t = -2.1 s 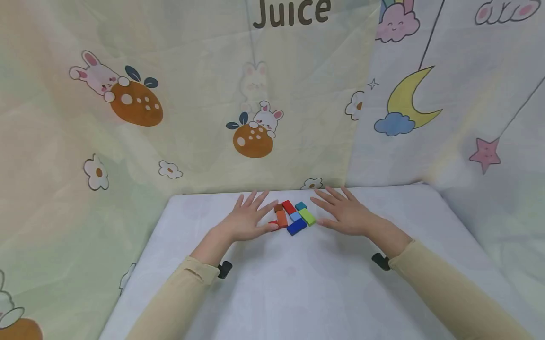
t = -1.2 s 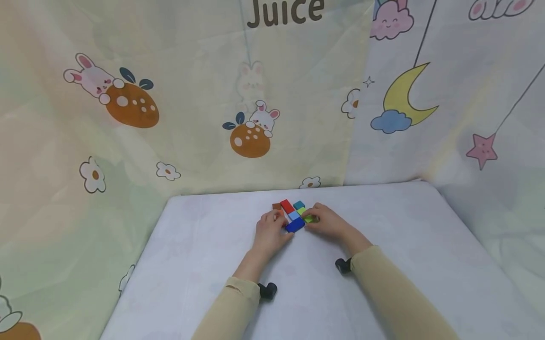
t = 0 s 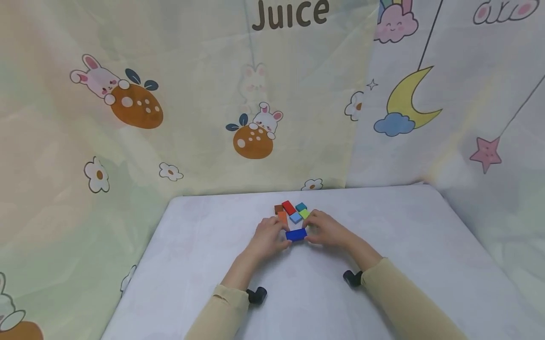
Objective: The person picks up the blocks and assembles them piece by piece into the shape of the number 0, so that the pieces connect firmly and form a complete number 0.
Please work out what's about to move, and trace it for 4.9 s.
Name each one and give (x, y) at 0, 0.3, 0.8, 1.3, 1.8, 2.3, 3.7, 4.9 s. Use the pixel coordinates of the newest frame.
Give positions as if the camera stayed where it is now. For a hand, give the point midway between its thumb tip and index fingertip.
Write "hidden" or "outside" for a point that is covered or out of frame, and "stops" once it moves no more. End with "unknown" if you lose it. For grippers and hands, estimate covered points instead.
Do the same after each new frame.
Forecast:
dark blue rectangular block: (295, 234) (297, 249) (298, 257) stops
light blue square block: (295, 217) (295, 217) (295, 217) (295, 217) (295, 217) (295, 217) (314, 242) (313, 249)
left hand: (292, 239) (293, 254) (294, 262) stops
right hand: (305, 236) (307, 251) (307, 259) (307, 256) (301, 220) (297, 217) (316, 244) (313, 253)

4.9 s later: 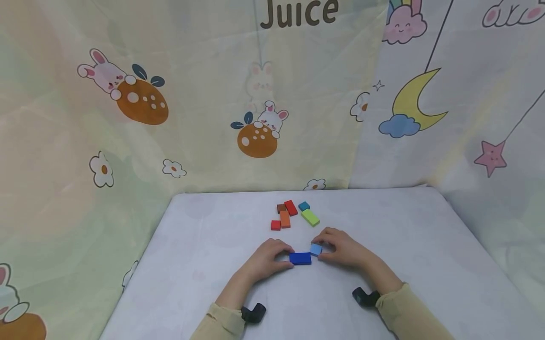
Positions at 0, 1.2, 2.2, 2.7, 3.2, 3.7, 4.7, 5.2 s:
small red square block: (276, 225) (276, 225) (276, 224) (275, 225) (275, 228) (279, 238) (283, 250) (284, 248)
left hand: (296, 261) (294, 254) (275, 226) (275, 226) (275, 228) (280, 241) (283, 254) (283, 252)

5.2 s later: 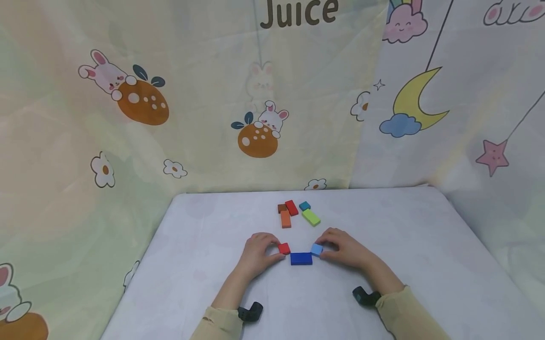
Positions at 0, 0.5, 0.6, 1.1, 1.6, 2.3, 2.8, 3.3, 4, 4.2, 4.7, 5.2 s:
lime green rectangular block: (311, 217) (311, 217) (311, 217) (311, 217) (311, 218) (310, 217) (311, 217) (313, 219) (316, 231) stops
right hand: (319, 252) (319, 252) (319, 252) (320, 243) (317, 217) (312, 217) (312, 218) (315, 220) (317, 233) stops

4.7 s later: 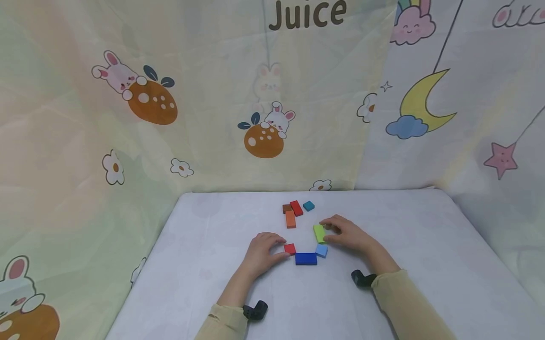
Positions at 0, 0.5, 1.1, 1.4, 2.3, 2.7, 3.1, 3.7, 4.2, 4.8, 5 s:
orange rectangular block: (290, 219) (290, 219) (290, 219) (290, 219) (290, 219) (291, 219) (290, 219) (291, 220) (289, 221) (288, 227) (288, 231)
left hand: (290, 250) (290, 250) (290, 249) (289, 245) (288, 226) (292, 220) (292, 220) (292, 221) (290, 222) (290, 229) (291, 232)

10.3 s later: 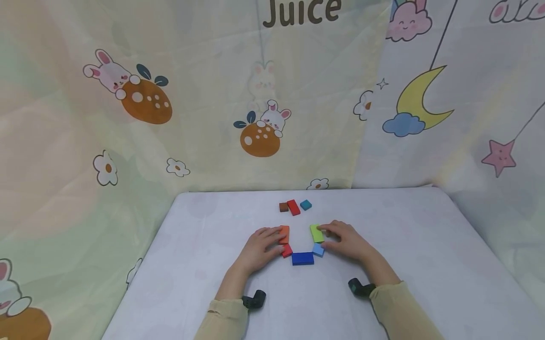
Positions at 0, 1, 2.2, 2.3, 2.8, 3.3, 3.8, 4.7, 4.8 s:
teal square block: (306, 205) (306, 205) (306, 204) (307, 206) (309, 217) stops
right hand: (321, 238) (314, 203) (310, 205) (311, 206) (313, 217) (313, 219) (315, 216) (316, 226) (316, 226)

